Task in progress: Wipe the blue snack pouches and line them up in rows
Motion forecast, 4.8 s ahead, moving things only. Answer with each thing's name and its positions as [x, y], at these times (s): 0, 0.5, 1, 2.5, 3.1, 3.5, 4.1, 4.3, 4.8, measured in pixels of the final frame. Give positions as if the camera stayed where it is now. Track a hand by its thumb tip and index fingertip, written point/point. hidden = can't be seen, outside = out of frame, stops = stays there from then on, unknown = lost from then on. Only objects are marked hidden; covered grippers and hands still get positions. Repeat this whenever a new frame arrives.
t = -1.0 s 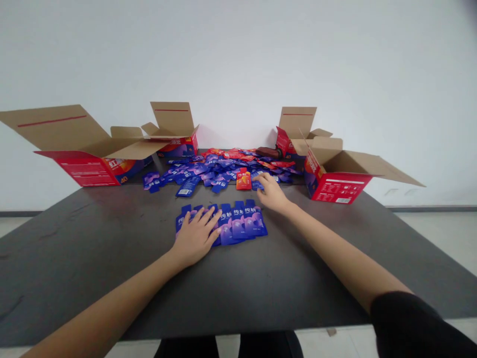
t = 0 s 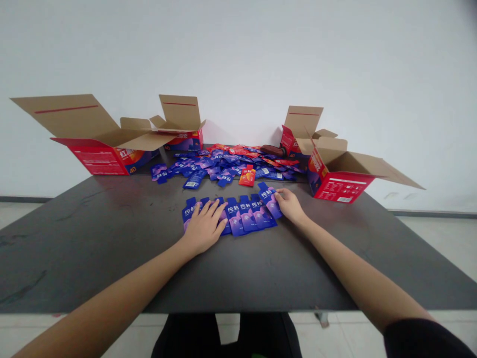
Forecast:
blue snack pouch: [271, 201] [262, 209] [269, 210] hidden hidden hidden hidden hidden hidden
blue snack pouch: hidden [277, 177] [271, 176] [278, 205] [280, 206] hidden hidden hidden hidden
blue snack pouch: hidden hidden hidden [288, 178] [287, 178] [283, 203] [289, 204] stops
blue snack pouch: hidden hidden hidden [261, 175] [261, 175] [261, 175] [261, 175] [259, 176] [288, 171]
left hand: [225, 220]/[227, 204] [226, 221]/[227, 206] [219, 215]/[221, 205] [276, 219]/[278, 202] [288, 225]/[288, 212] [288, 225]/[287, 209] [289, 228]/[289, 213] stops
right hand: [276, 194]/[274, 194] [262, 209]/[255, 199] [273, 183]/[271, 174] [287, 205]/[277, 195] [288, 185]/[286, 183] [290, 205]/[284, 195] [289, 189]/[277, 185] [268, 178]/[261, 173] [294, 175]/[291, 178]

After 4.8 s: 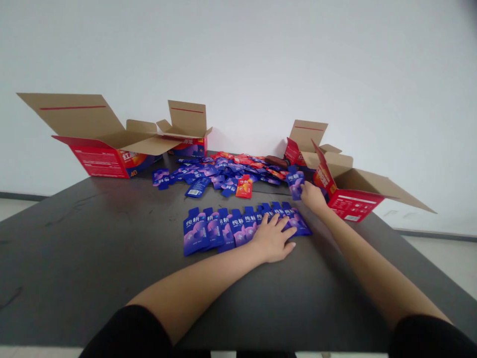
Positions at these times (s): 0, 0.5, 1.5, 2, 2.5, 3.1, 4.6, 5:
blue snack pouch: [296, 184] [307, 218] [304, 221] [304, 221] hidden hidden hidden hidden
blue snack pouch: hidden hidden [269, 176] [316, 215] [313, 215] [306, 216] [316, 218] [316, 218]
red snack pouch: [244, 188] [244, 188] [244, 188] [244, 188] [244, 188] [244, 188] [227, 173] [233, 178]
left hand: [298, 245]/[297, 229] [296, 244]/[298, 229] [297, 245]/[296, 228] [296, 244]/[297, 228] [286, 243]/[287, 222] [244, 253]/[243, 225] [211, 182]/[212, 173] [195, 179]/[202, 173]
right hand: [301, 189]/[298, 191] [313, 218]/[311, 213] [268, 184]/[271, 182] [323, 214]/[312, 205] [306, 215]/[307, 201] [291, 219]/[288, 203] [226, 175]/[236, 167] [234, 193]/[223, 188]

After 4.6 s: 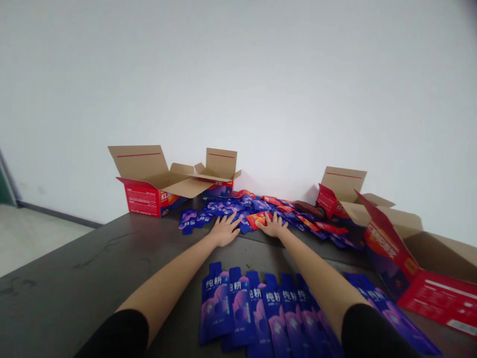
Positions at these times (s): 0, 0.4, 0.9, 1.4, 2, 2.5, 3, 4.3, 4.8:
bunch of overlapping blue pouches: [302, 313] [302, 313] [309, 315] [312, 285] [303, 277] [293, 267] [293, 267] [293, 265] [288, 263]
blue snack pouch: [215, 305] [215, 305] [219, 292] [232, 259] [235, 259] [235, 259] [235, 259] [236, 257] [230, 253]
blue snack pouch: [395, 316] [395, 316] [395, 316] [395, 316] [399, 313] [366, 285] hidden hidden hidden
left hand: [239, 230]/[241, 219] [226, 227]/[233, 221] outside/[264, 298] [259, 295]/[263, 261] [352, 337]/[359, 298] [338, 302]/[334, 276] [337, 300]/[332, 270] [255, 289]/[257, 259] [275, 288]/[276, 259]
right hand: [256, 222]/[267, 214] [281, 263]/[266, 252] outside/[262, 293] [261, 295]/[261, 257] [381, 327]/[378, 281] [346, 303]/[341, 268] [372, 284]/[370, 251] [370, 288]/[376, 260] [296, 290]/[296, 252]

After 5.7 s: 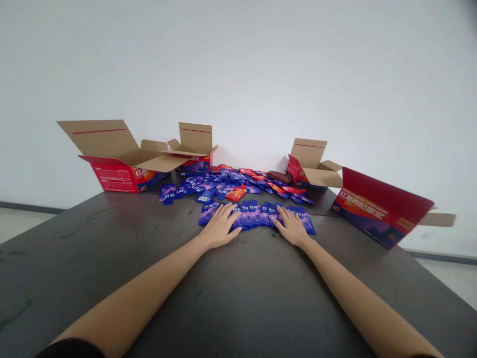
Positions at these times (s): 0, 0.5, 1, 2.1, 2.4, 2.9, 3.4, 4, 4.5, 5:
blue snack pouch: hidden hidden [200, 199] [313, 218] [313, 219] [316, 219] [312, 220] [318, 222] [318, 222] hidden
blue snack pouch: hidden hidden hidden hidden hidden hidden [303, 198] [303, 198] [314, 199] [318, 216]
left hand: [240, 229]/[243, 215] [180, 200]/[184, 208] [187, 204]/[188, 211] [193, 206]/[190, 214] [195, 208]/[192, 214] [194, 208]/[192, 214] [296, 231]/[298, 219] [323, 233]/[322, 222] stops
right hand: [274, 220]/[277, 205] [242, 196]/[238, 191] [197, 195]/[200, 187] [321, 217]/[318, 212] [316, 215]/[314, 213] [318, 212]/[321, 208] [313, 217]/[313, 207] [318, 205]/[312, 194] [321, 204]/[317, 199] [325, 225]/[318, 217]

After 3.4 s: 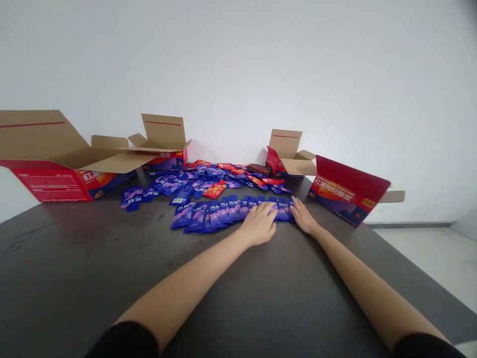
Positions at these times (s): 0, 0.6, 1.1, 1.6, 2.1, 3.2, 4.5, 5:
blue snack pouch: [282, 190] [282, 190] [292, 189] [295, 206] [302, 209] hidden [304, 212] [304, 212]
blue snack pouch: hidden hidden hidden hidden hidden hidden [201, 223] [154, 220]
blue snack pouch: hidden hidden hidden hidden hidden [270, 180] [236, 238] [180, 213]
left hand: [275, 224]/[277, 211] [300, 222]/[299, 211] [300, 221]/[298, 213] [300, 221]/[298, 212] [307, 223]/[304, 207] [322, 231]/[324, 212] [213, 226]/[214, 229] [157, 215]/[156, 223]
right hand: [291, 207]/[291, 198] [295, 195]/[290, 185] [298, 194]/[295, 189] [302, 214]/[296, 207] [308, 217]/[297, 209] [273, 183]/[274, 180] [239, 217]/[242, 210] [207, 207]/[203, 199]

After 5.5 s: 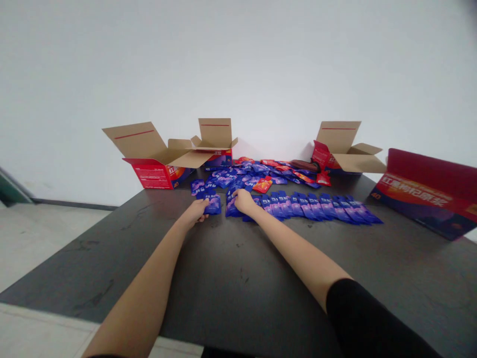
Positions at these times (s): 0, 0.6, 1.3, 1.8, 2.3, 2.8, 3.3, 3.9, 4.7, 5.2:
blue snack pouch: hidden hidden hidden [233, 187] [234, 173] [203, 196] [200, 208] [202, 206] stops
left hand: [212, 202]/[211, 204] [218, 206]/[215, 209] [230, 209]/[231, 201] [230, 210]/[231, 201] [231, 208]/[230, 197] [211, 193]/[214, 198] [205, 206]/[202, 207] [202, 202]/[192, 209] [210, 209]/[207, 200] [209, 210]/[207, 201]
right hand: [229, 197]/[231, 194] [231, 206]/[230, 201] [235, 200]/[233, 194] [229, 191]/[238, 186] [241, 175]/[240, 172] [208, 218]/[205, 210] [234, 203]/[228, 205] [237, 202]/[231, 204] [234, 188]/[239, 175] [233, 183]/[235, 178]

